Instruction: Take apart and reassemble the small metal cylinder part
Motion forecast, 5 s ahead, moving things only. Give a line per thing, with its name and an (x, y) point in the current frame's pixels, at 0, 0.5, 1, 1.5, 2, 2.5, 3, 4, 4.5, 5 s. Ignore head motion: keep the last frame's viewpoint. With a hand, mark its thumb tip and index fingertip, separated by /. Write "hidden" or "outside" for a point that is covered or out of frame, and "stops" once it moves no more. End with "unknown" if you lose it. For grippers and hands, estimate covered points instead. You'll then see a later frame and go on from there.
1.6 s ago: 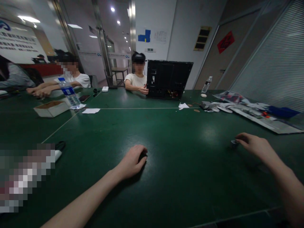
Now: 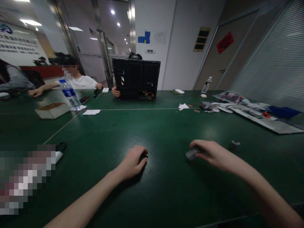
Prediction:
large hollow metal cylinder: (192, 154) (148, 161) (148, 163) (148, 163) (146, 162) (146, 159) (145, 160) (146, 155) stops
left hand: (146, 158)/(149, 156) (144, 160)/(149, 159) (143, 161)/(149, 158) (145, 155)/(143, 157) (150, 169)/(145, 159) (149, 162)/(144, 158) (145, 153)/(145, 154) (146, 156)/(144, 158) (147, 158)/(144, 159) (144, 152)/(143, 160)
right hand: (199, 154)/(192, 150) (150, 170)/(140, 159) (146, 175)/(143, 159) (149, 174)/(144, 158) (148, 172)/(145, 159) (146, 171)/(144, 159) (146, 176)/(143, 147) (146, 168)/(145, 150) (147, 163)/(144, 151) (145, 166)/(143, 153)

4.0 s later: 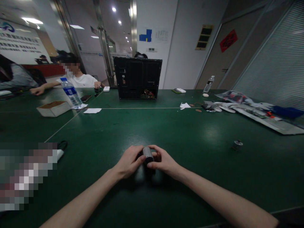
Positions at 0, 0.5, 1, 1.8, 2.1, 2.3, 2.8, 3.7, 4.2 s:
large hollow metal cylinder: (148, 155) (148, 155) (147, 155) (147, 153) (149, 154) (147, 154) (145, 150) (144, 150) (148, 160)
left hand: (147, 156)/(145, 158) (149, 157)/(145, 158) (146, 151)/(144, 160) (146, 151)/(144, 158) (147, 152)/(145, 159) (146, 151)/(144, 158) (143, 147)/(145, 153) (143, 148)/(144, 149) (152, 164)/(151, 161)
right hand: (148, 168)/(146, 150) (148, 163)/(145, 151) (146, 166)/(144, 152) (146, 160)/(149, 153) (147, 159)/(149, 153) (146, 160)/(149, 154) (148, 154)/(149, 157) (149, 154)/(148, 160) (158, 153)/(154, 155)

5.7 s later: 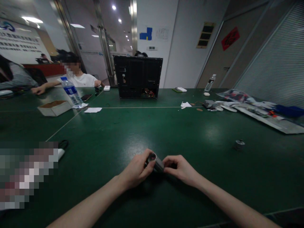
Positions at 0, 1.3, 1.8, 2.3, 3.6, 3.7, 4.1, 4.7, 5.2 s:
large hollow metal cylinder: (156, 163) (165, 171) (159, 160) (161, 158) (159, 165) (159, 165) (158, 165) (154, 160) (154, 160)
left hand: (154, 162)/(156, 160) (165, 184)/(164, 169) (155, 160)/(156, 156) (154, 156)/(157, 160) (158, 173)/(160, 164) (158, 174)/(159, 165) (158, 174)/(158, 166) (154, 167)/(153, 161) (154, 168)/(153, 161)
right hand: (162, 171)/(160, 169) (164, 174)/(159, 162) (164, 171)/(159, 159) (168, 164)/(164, 157) (163, 168)/(159, 158) (163, 165)/(160, 160) (161, 162)/(160, 162) (163, 165)/(162, 165) (162, 166)/(160, 161)

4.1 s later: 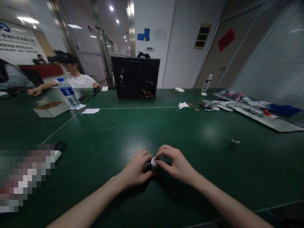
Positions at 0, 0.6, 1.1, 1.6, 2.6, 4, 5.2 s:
large hollow metal cylinder: (154, 165) (150, 159) (150, 159) (152, 159) (262, 163) stops
tiny metal insert: (156, 161) (158, 164) (157, 164) (157, 164) (158, 165) (150, 153) (150, 154)
left hand: (155, 173)/(155, 166) (151, 167)/(150, 161) (151, 168)/(150, 161) (145, 152)/(147, 152) (145, 149)/(148, 151) (144, 150)/(148, 152) (145, 151)/(148, 152)
right hand: (158, 162)/(156, 161) (160, 164)/(158, 165) (159, 166)/(156, 160) (152, 164)/(151, 154) (250, 161)/(271, 150) (152, 153)/(149, 153) (151, 154)/(150, 153)

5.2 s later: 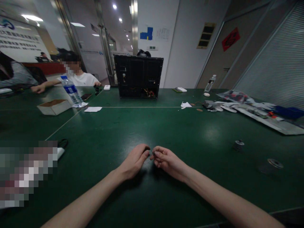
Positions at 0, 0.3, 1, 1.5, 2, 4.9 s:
right hand: (155, 154)/(154, 153) (155, 161)/(154, 155) (153, 164)/(151, 156) (154, 156)/(151, 156) (154, 153)/(152, 155) (248, 147)/(256, 140)

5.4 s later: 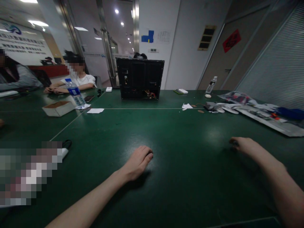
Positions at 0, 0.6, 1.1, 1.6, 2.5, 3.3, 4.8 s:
small metal cylinder: (234, 144) (159, 158) (156, 158) (155, 158) (154, 156) (154, 158) (154, 155)
left hand: (153, 154)/(155, 157) (151, 152)/(154, 153) (153, 154)/(155, 155) (156, 165)/(156, 152) (154, 159)/(156, 153) (153, 156)/(155, 154) (152, 154)/(152, 153)
right hand: (231, 143)/(229, 144) (162, 162)/(151, 153) (157, 166)/(149, 152) (157, 166)/(151, 156) (155, 164)/(151, 152) (155, 167)/(150, 150) (153, 165)/(151, 149)

